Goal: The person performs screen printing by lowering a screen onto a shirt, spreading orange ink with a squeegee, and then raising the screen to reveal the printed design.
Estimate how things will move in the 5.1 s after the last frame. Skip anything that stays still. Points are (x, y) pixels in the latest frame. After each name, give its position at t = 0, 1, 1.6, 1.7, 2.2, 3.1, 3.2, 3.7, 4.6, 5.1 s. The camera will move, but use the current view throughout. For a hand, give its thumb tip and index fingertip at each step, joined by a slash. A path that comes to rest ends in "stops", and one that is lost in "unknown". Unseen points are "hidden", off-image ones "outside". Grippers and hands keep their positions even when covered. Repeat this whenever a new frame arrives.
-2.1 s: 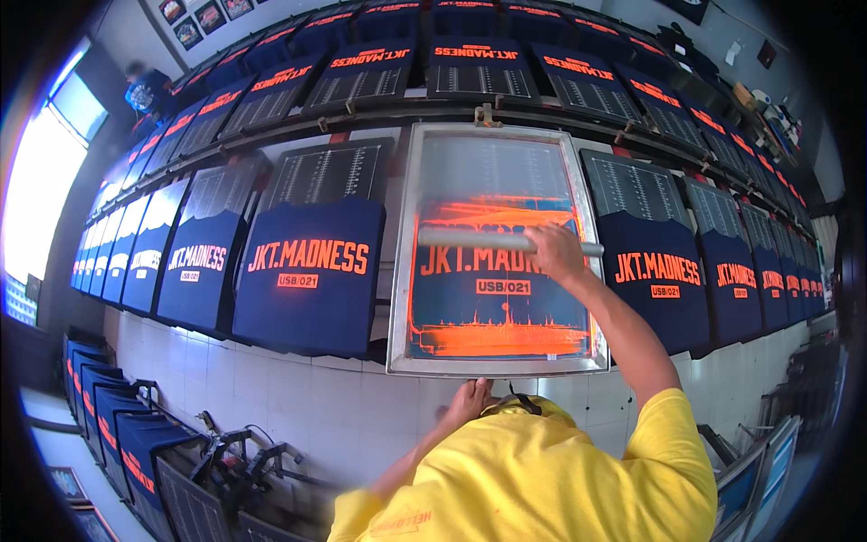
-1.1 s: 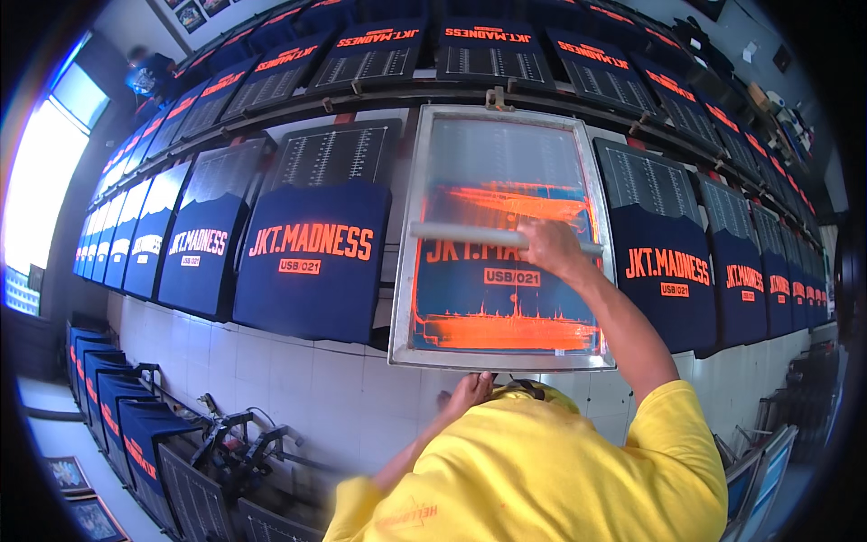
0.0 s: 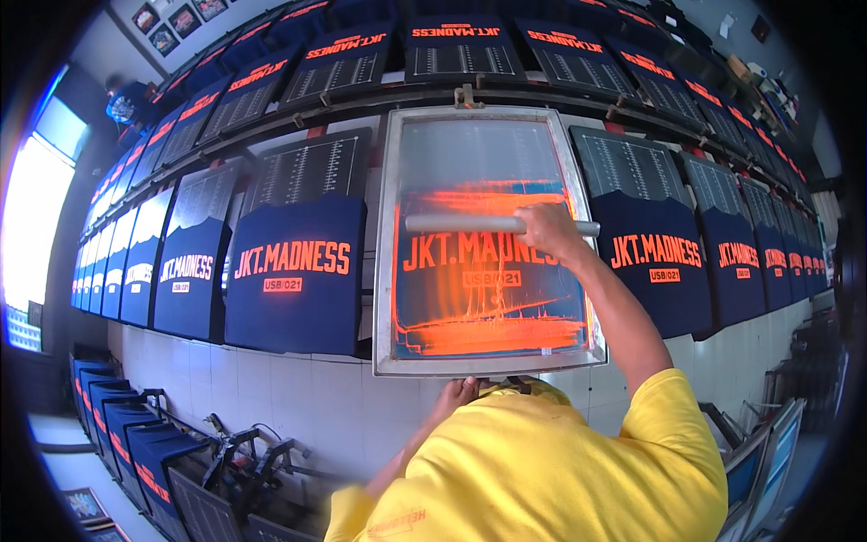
long gray squeegee: (501, 225) (503, 356) (495, 361) (489, 365) (506, 345) (501, 349) (502, 349) (501, 350) (499, 356) (506, 341)
left hand: (471, 377)/(471, 392) (466, 373)/(465, 386) (426, 374)/(432, 384) (395, 356)/(403, 358) (371, 340)/(366, 332) (369, 334)/(368, 331) (370, 335)/(372, 335) (373, 333)/(373, 336) (419, 387)/(425, 354) (419, 342)/(426, 327)
right hand: (520, 239)/(524, 225) (501, 376)/(512, 350) (611, 291)/(613, 282) (613, 290)/(615, 282) (598, 310)/(598, 305) (596, 312)/(596, 305) (595, 311)/(596, 306) (597, 312)/(596, 307) (570, 377)/(572, 342) (577, 340)/(576, 322)

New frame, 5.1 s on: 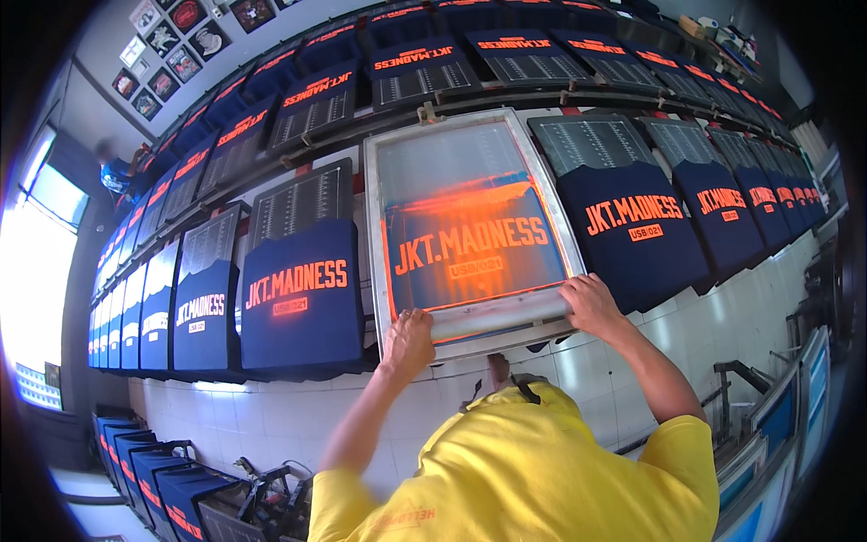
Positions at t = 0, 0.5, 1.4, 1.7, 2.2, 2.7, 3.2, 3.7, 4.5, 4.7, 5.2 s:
long gray squeegee: (496, 317) (495, 324) (488, 264) (474, 207) (477, 266) (479, 309) (458, 213) (467, 238) (473, 257) (464, 224) (458, 197)
left hand: (420, 337)/(425, 322) (420, 342)/(428, 324) (414, 303)/(421, 284) (406, 245)/(412, 232) (398, 298)/(406, 282) (406, 340)/(412, 322) (391, 244)/(398, 233) (391, 270)/(400, 254) (398, 292)/(406, 275) (396, 258)/(402, 243) (382, 228)/(390, 216)
right hand: (570, 310)/(564, 292) (571, 318)/(569, 306) (562, 260)/(558, 253) (539, 205)/(537, 200) (553, 257)/(549, 251) (561, 300)/(555, 295) (531, 215)/(528, 209) (542, 234)/(539, 229) (550, 258)/(544, 251) (536, 226)/(533, 219) (533, 190)/(532, 189)

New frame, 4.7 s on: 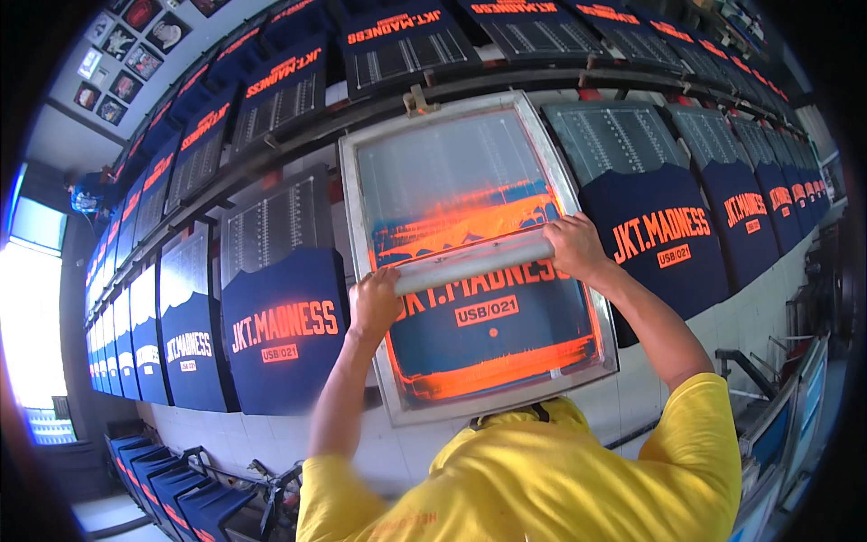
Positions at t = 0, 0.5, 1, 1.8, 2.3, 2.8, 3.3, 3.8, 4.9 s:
metal-framed printing screen: (471, 249) (471, 249) (471, 249) (473, 250) (474, 243) (470, 248) (473, 250) (472, 251) (294, 303)
long gray squeegee: (473, 262) (464, 230) (498, 357) (501, 383) (503, 371) (500, 375) (502, 377) (504, 383) (324, 406)
left hand: (389, 292)/(396, 274) (370, 264)/(378, 247) (406, 383)/(414, 371) (411, 395)/(392, 373) (381, 367)/(381, 364) (375, 364)/(380, 362) (374, 367)/(382, 365) (374, 372)/(375, 366) (245, 384)/(251, 381)
right hand: (555, 248)/(552, 241) (557, 212)/(555, 210) (586, 337)/(582, 331) (599, 343)/(606, 324) (610, 302)/(610, 299) (607, 299)/(606, 300) (610, 298)/(607, 299) (617, 298)/(614, 312) (417, 350)/(421, 363)

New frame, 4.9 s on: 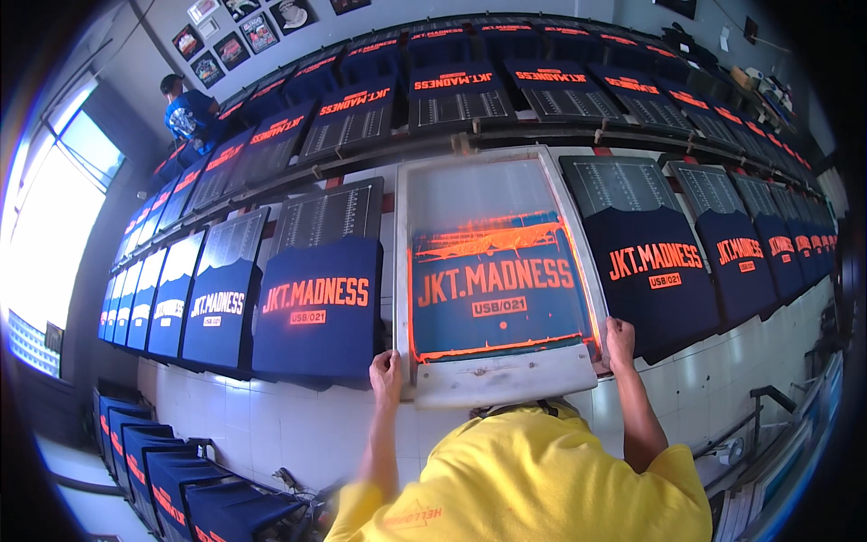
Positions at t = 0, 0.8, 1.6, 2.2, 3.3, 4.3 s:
long gray squeegee: (505, 378) (498, 373) (495, 376) (486, 379) (499, 356) (488, 238)
left hand: (394, 352)/(394, 353) (387, 348)/(389, 350) (391, 344)/(383, 357) (384, 344)/(380, 360) (483, 394)/(494, 399) (490, 394)/(491, 417)
right hand: (609, 318)/(605, 333) (601, 319)/(599, 328) (596, 319)/(591, 330) (588, 323)/(584, 328) (527, 363)/(520, 348) (508, 245)/(506, 229)

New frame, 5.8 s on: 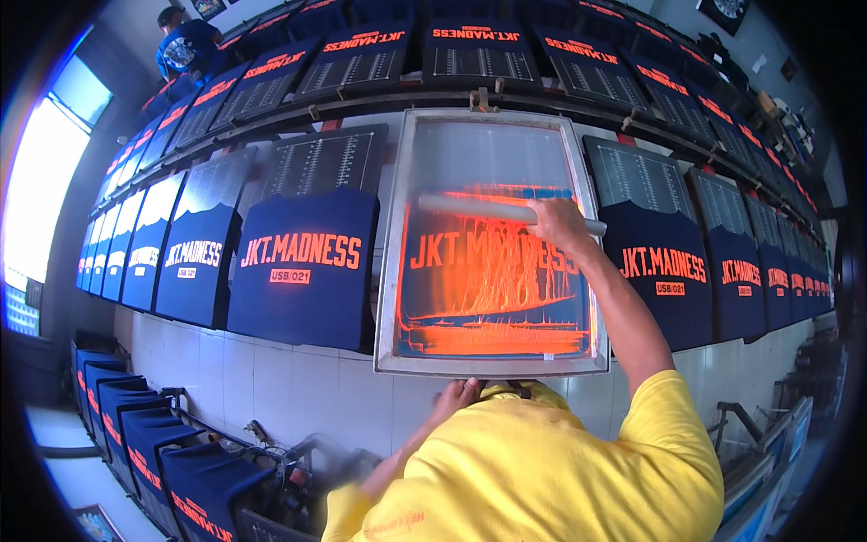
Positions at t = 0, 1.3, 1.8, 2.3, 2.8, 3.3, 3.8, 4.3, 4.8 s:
long gray squeegee: (511, 213) (498, 353) (497, 353) (498, 355) (501, 347) (503, 345) (506, 320) (509, 337) (510, 297)
left hand: (473, 379)/(472, 398) (439, 386)/(443, 387) (375, 328)/(372, 321) (375, 327)/(365, 314) (415, 362)/(426, 342) (415, 347)/(426, 331) (424, 330)/(430, 310) (418, 342)/(431, 322) (422, 301)/(435, 285)
right hand: (529, 229)/(533, 214) (573, 335)/(583, 319) (600, 318)/(600, 312) (597, 321)/(601, 312) (580, 363)/(571, 335) (581, 356)/(583, 346) (584, 333)/(583, 325) (586, 349)/(584, 333) (589, 302)/(584, 292)

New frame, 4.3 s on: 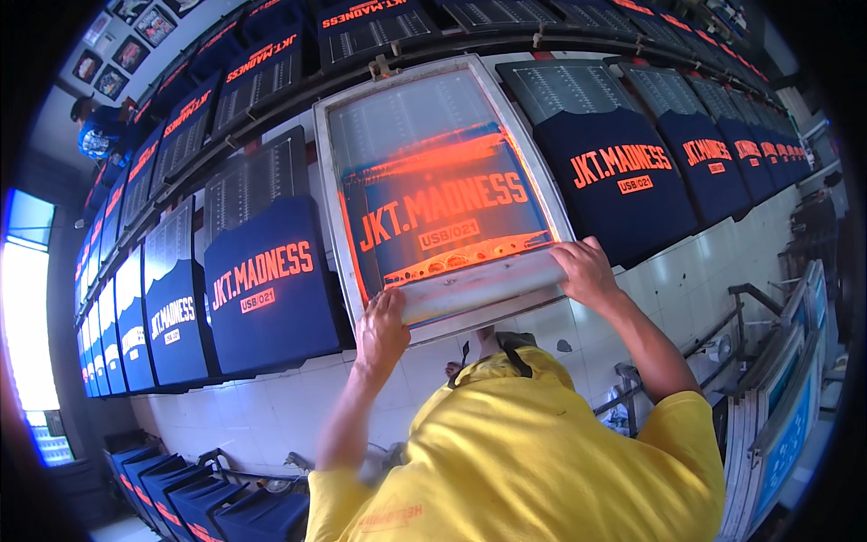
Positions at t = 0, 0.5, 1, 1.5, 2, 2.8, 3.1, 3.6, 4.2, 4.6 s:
long gray squeegee: (480, 285) (468, 244) (437, 170) (459, 274) (452, 264) (419, 167) (435, 205) (473, 293) (433, 179) (433, 174)
left hand: (393, 320)/(398, 295) (383, 278)/(389, 258) (362, 208)/(367, 192) (373, 312)/(379, 294) (369, 302)/(375, 281) (338, 204)/(345, 188) (347, 241)/(356, 224) (385, 323)/(392, 300) (355, 208)/(362, 195) (346, 215)/(353, 198)
right hand: (566, 271)/(557, 256) (552, 223)/(543, 214) (513, 146)/(510, 143) (549, 253)/(538, 243) (539, 243)/(531, 238) (502, 146)/(500, 145) (526, 184)/(521, 178) (558, 273)/(551, 265) (513, 161)/(510, 157) (522, 156)/(518, 149)

